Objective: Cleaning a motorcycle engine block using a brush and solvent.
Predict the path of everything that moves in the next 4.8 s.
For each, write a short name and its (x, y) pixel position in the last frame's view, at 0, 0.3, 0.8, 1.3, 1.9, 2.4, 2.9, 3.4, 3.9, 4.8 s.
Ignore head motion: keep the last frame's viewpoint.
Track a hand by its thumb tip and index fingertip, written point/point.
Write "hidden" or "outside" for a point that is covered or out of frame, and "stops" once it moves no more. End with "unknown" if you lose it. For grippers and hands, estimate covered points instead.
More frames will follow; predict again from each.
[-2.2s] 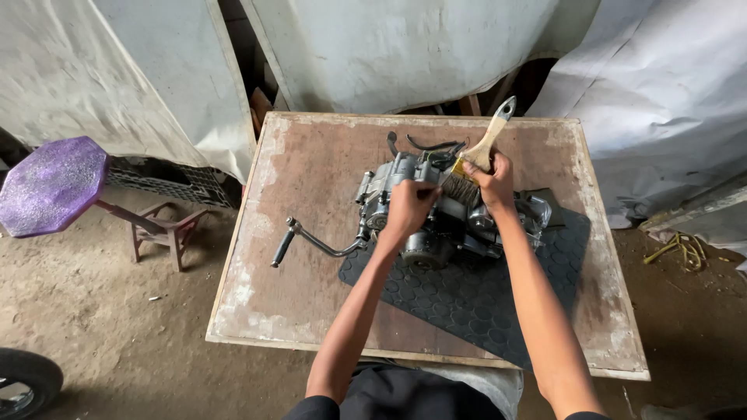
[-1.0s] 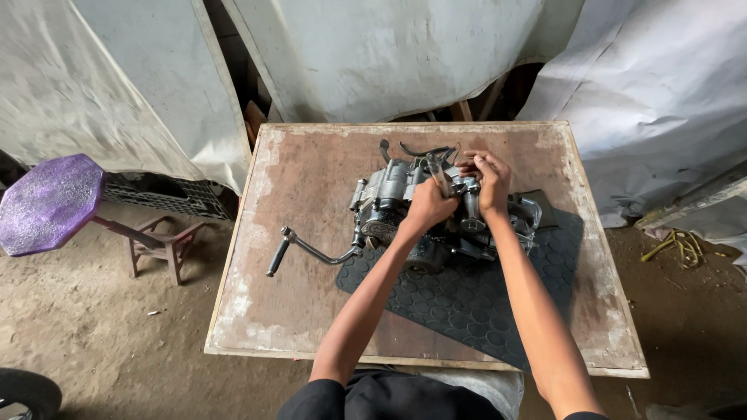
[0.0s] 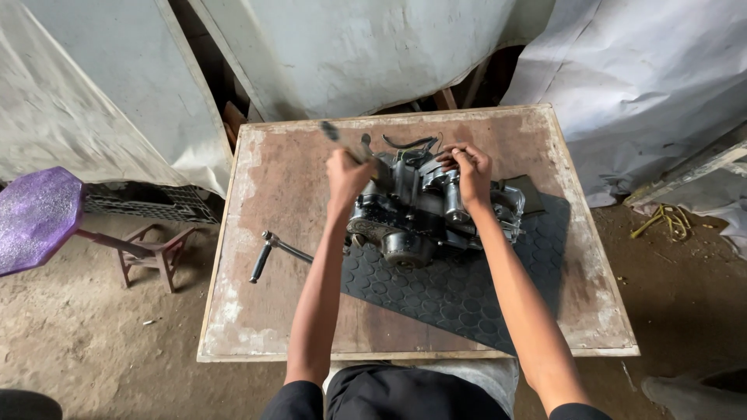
wooden-handled paintbrush: (354, 159) (316, 166) (380, 151) (361, 136) (366, 139) (367, 138) (438, 159) (431, 176) (434, 171) (442, 163)
left hand: (378, 163)/(371, 169) (327, 165)/(323, 174) (389, 159)/(379, 165) (373, 141)/(366, 146) (380, 147)/(371, 150) (383, 147)/(374, 151) (396, 155)/(389, 149) (375, 157)/(371, 152) (374, 164)/(370, 160) (371, 165)/(364, 166)
right hand: (453, 148)/(442, 147) (458, 146)/(446, 146) (458, 148)/(446, 149) (456, 149)/(445, 150) (455, 147)/(444, 148) (453, 149)/(443, 150) (441, 159)/(435, 152) (433, 162)/(427, 153) (432, 165)/(426, 160) (433, 160)/(430, 145)

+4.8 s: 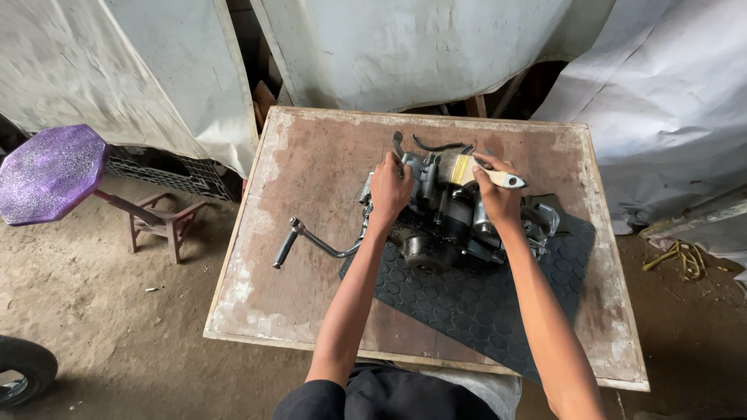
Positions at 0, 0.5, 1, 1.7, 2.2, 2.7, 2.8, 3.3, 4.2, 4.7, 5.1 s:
left hand: (406, 168)/(398, 168) (424, 176)/(410, 170) (425, 180)/(424, 173) (421, 174)/(427, 170) (420, 174)/(422, 171) (409, 198)/(412, 182) (394, 208)/(411, 183) (384, 211)/(402, 185) (412, 194)/(406, 182) (420, 220)/(429, 175) (414, 221)/(424, 173)
right hand: (473, 171)/(472, 155) (478, 172)/(471, 164) (452, 187)/(460, 169) (458, 168)/(460, 161) (461, 179)/(455, 170) (467, 183)/(460, 174) (467, 182)/(460, 172) (471, 185)/(465, 176) (468, 183)/(461, 175) stops

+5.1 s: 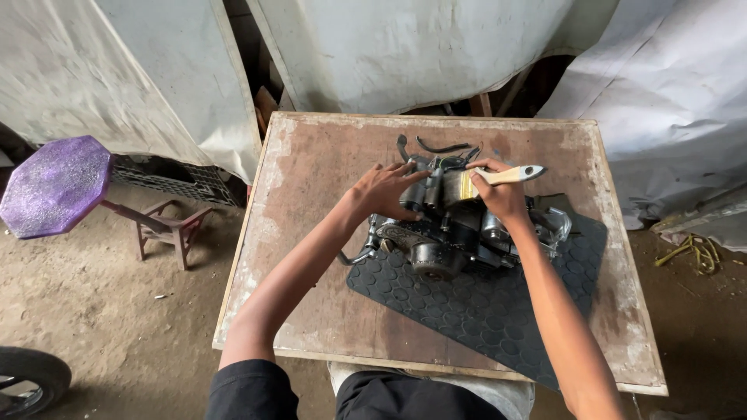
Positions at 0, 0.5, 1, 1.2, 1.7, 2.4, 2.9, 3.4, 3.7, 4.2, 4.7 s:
wooden-handled paintbrush: (484, 180) (482, 188) (481, 184) (481, 177) (468, 181) (466, 181) (468, 158) (456, 181) (449, 177) (443, 199) (451, 216)
right hand: (470, 176)/(464, 169) (467, 186)/(459, 185) (465, 181)/(460, 175) (465, 173)/(460, 164) (451, 187)/(451, 174) (447, 200)/(451, 194) (448, 177)/(454, 169) (437, 187)/(435, 171) (435, 182)/(434, 160) (435, 202)/(429, 178) (435, 224)/(427, 207)

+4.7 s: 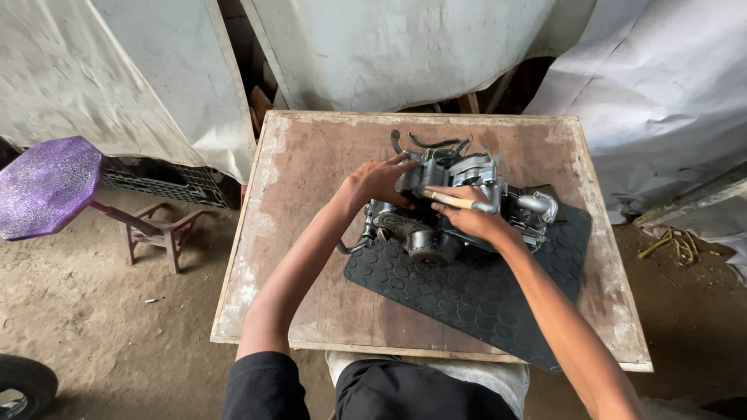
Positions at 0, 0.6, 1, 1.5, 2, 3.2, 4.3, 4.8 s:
wooden-handled paintbrush: (449, 199) (459, 151) (456, 159) (452, 190) (459, 168) (459, 157) (451, 209) (454, 171)
right hand: (434, 208)/(426, 192) (435, 168)/(445, 155) (433, 170)/(440, 162) (436, 194)/(430, 179) (438, 186)/(441, 175) (438, 169)/(439, 159) (435, 209)/(427, 188) (434, 183)/(434, 172)

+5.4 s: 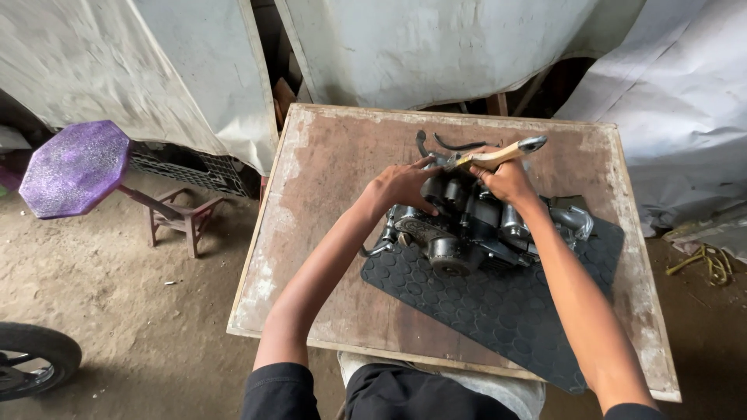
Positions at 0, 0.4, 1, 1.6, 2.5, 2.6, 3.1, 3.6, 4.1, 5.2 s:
wooden-handled paintbrush: (490, 159) (484, 159) (473, 210) (489, 162) (476, 204) (478, 205) (483, 161) (474, 164) (472, 208) (482, 165)
left hand: (435, 216)/(443, 169) (438, 217)/(438, 156) stops
right hand: (460, 169)/(464, 161) (469, 157)/(462, 145) (463, 210)/(455, 191) (463, 176)/(477, 164) (469, 210)/(459, 191) (471, 216)/(459, 198) (463, 175)/(478, 165) (469, 172)/(460, 152) (468, 217)/(456, 197) (469, 190)/(479, 163)

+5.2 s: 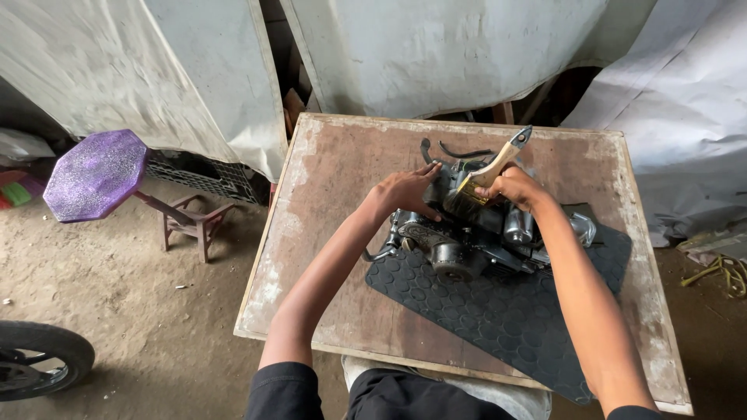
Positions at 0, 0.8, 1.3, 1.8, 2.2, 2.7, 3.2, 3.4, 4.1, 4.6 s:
wooden-handled paintbrush: (487, 174) (492, 165) (460, 172) (470, 222) (493, 178) (493, 161) (468, 204) (478, 225) (494, 165) (466, 202)
left hand: (440, 223)/(439, 165) (438, 224)/(448, 176) stops
right hand: (473, 199)/(484, 172) (477, 178)/(495, 164) (463, 186)/(456, 163) (466, 234)/(463, 219) (473, 194)/(472, 183) (464, 172)/(476, 161) (461, 203)/(458, 186) (467, 228)/(459, 211) (468, 174)/(470, 161) (461, 204)/(457, 187)

